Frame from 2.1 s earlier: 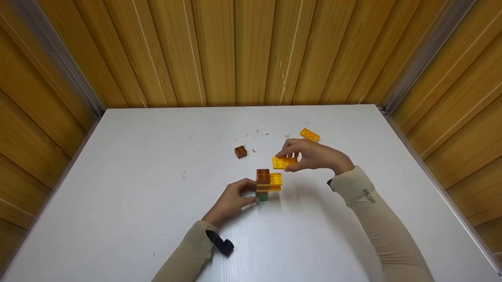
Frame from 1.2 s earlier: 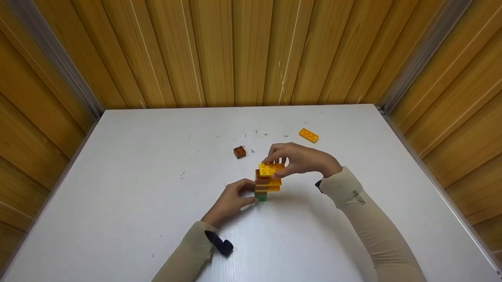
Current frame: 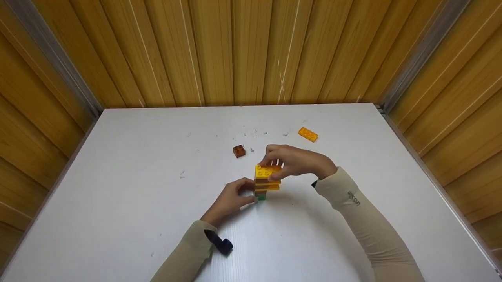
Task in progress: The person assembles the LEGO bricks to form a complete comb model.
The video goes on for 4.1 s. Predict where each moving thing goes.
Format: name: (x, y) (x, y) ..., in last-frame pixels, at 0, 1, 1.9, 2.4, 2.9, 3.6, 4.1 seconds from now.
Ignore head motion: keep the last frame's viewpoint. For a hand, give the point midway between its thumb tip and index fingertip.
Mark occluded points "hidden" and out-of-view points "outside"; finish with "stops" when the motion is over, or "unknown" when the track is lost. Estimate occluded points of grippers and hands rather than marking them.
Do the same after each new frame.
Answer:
right hand: (269, 176) (270, 177) (270, 177) (273, 160) (273, 147) (261, 145) (254, 148)

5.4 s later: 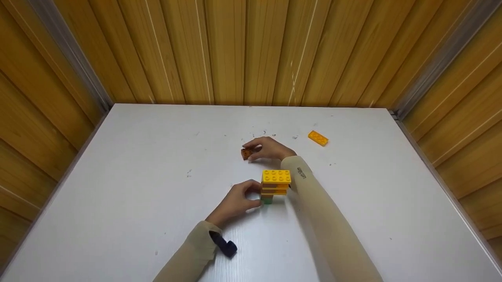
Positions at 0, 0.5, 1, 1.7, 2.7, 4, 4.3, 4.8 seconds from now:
brown square LEGO brick: (246, 154) (252, 153) (257, 151) (264, 146) (270, 149) (268, 169) stops
right hand: (250, 155) (254, 156) (259, 154) (266, 149) (271, 153) (273, 173) stops

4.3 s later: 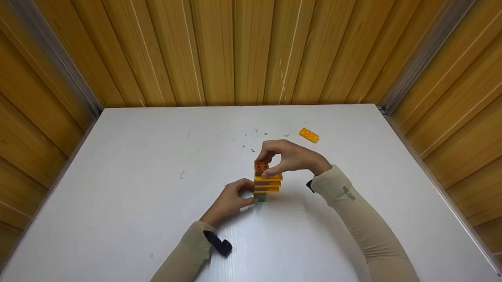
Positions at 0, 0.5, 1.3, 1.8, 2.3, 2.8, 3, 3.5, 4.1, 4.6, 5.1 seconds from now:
right hand: (267, 172) (268, 174) (268, 174) (268, 175) (268, 175) (268, 175) (268, 175) (268, 176) (270, 170) (283, 148) (296, 132)

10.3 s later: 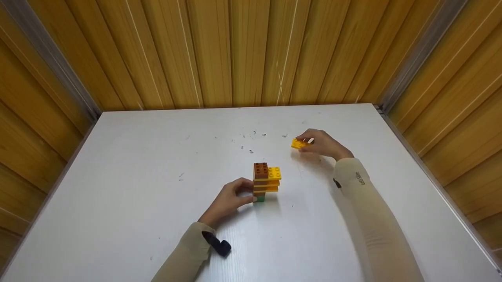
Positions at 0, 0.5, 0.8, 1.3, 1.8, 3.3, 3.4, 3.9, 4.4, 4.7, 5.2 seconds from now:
yellow LEGO plate: (300, 144) (293, 143) (286, 145) (278, 150) (271, 159) (267, 167) stops
right hand: (302, 147) (293, 147) (286, 149) (278, 156) (271, 164) (269, 173) stops

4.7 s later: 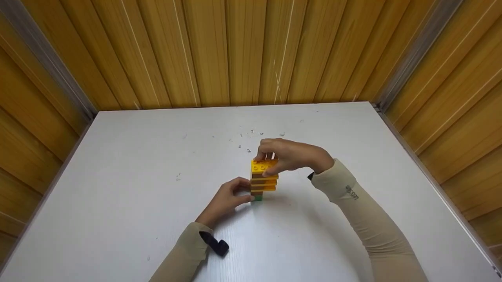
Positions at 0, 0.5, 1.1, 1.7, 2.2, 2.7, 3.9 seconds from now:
LEGO comb model with green base: (261, 181) (262, 181) (262, 181) (262, 180) (261, 175) (261, 167) (255, 154)
brown square LEGO brick: (257, 175) (257, 175) (257, 175) (258, 175) (258, 166) (260, 153) (253, 134)
yellow LEGO plate: (264, 167) (265, 167) (265, 166) (264, 166) (264, 157) (264, 145) (255, 130)
left hand: (258, 193) (258, 194) (259, 194) (258, 193) (258, 190) (257, 183) (253, 163)
right hand: (267, 172) (267, 172) (267, 172) (266, 171) (272, 162) (275, 162) (269, 150)

